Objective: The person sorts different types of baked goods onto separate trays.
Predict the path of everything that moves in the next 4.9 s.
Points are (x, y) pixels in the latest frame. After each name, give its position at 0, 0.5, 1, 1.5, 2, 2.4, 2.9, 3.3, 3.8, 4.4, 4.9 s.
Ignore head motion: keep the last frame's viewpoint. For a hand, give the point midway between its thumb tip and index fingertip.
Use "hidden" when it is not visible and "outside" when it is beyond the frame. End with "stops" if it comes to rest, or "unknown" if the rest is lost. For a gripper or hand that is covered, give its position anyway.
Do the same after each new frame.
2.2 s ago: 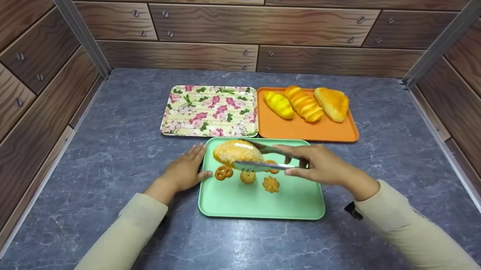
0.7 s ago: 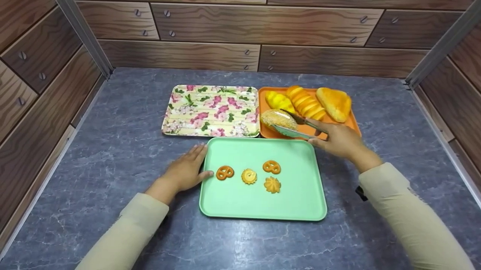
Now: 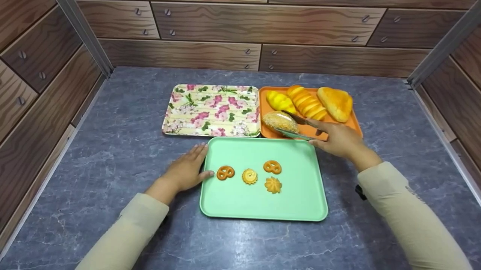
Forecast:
metal tongs: (304, 130) (304, 121) (302, 128) (295, 146) (293, 158) (292, 160) stops
right hand: (312, 134) (315, 129) (314, 136) (307, 152) (304, 163) (303, 166) stops

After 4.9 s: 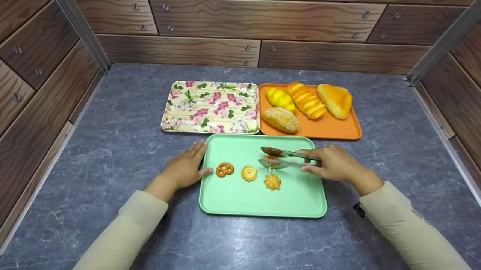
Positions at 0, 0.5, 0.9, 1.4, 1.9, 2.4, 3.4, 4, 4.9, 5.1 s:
metal tongs: (290, 159) (288, 156) (281, 144) (270, 127) (261, 117) (255, 110) (252, 110) (253, 99) (251, 126) (255, 133)
pretzel-shaped cookie: (271, 160) (269, 157) (262, 142) (254, 124) (248, 113) (246, 110) stops
right hand: (302, 164) (300, 161) (294, 150) (283, 134) (275, 124) (270, 119) (266, 120) (269, 111) (268, 135) (270, 141)

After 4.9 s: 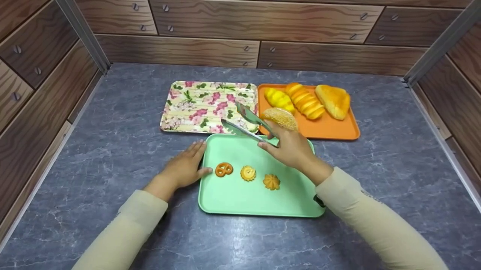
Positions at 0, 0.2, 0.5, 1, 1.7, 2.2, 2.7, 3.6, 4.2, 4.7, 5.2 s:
metal tongs: (250, 126) (254, 133) (261, 144) (271, 159) (288, 177) (293, 178) (292, 179) (291, 178) (289, 178) (288, 178) (286, 168)
flower-shaped cookie: (271, 181) (271, 181) (271, 181) (271, 181) (271, 181) (271, 181) (271, 180) (270, 179) (268, 179) (267, 178) (263, 168)
right hand: (267, 135) (269, 141) (274, 150) (284, 166) (300, 181) (305, 182) (305, 183) (305, 182) (302, 183) (302, 183) (298, 173)

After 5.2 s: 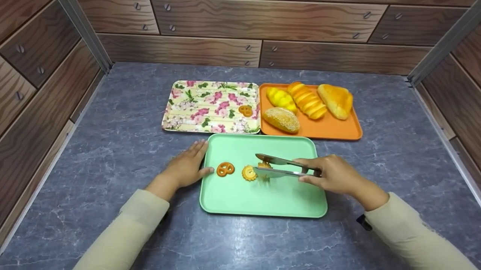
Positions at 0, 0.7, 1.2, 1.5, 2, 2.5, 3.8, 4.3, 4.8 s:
metal tongs: (288, 168) (271, 136) (264, 125) (263, 122) (258, 122) (258, 122) (268, 141) (269, 159) (268, 167)
flower-shaped cookie: (265, 168) (253, 134) (249, 123) stops
right hand: (300, 173) (285, 144) (279, 134) (278, 130) (273, 130) (273, 131) (281, 148) (282, 163) (282, 171)

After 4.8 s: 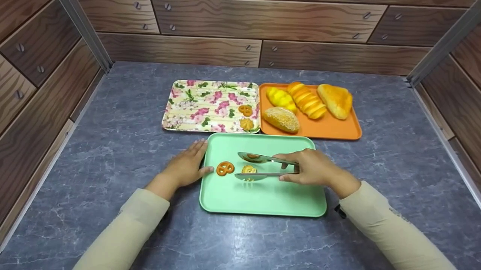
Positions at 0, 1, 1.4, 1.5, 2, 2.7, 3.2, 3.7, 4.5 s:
metal tongs: (268, 167) (267, 168) (267, 166) (266, 164) (258, 147) (248, 126) (243, 123) (240, 123) (240, 119)
round swirl cookie: (249, 172) (249, 172) (247, 168) (247, 168) (238, 147) (235, 124) (232, 122) stops
right hand: (281, 171) (281, 173) (281, 171) (280, 169) (272, 153) (264, 135) (257, 131) (255, 132) (256, 128)

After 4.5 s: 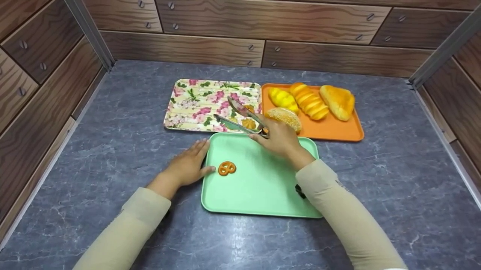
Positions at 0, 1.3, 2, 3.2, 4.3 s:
metal tongs: (242, 119) (248, 161) (243, 162) (243, 158) (236, 125)
pretzel-shaped cookie: (227, 168) (227, 168) (227, 168) (227, 160) (219, 123)
right hand: (258, 128) (262, 164) (257, 166) (259, 162) (251, 133)

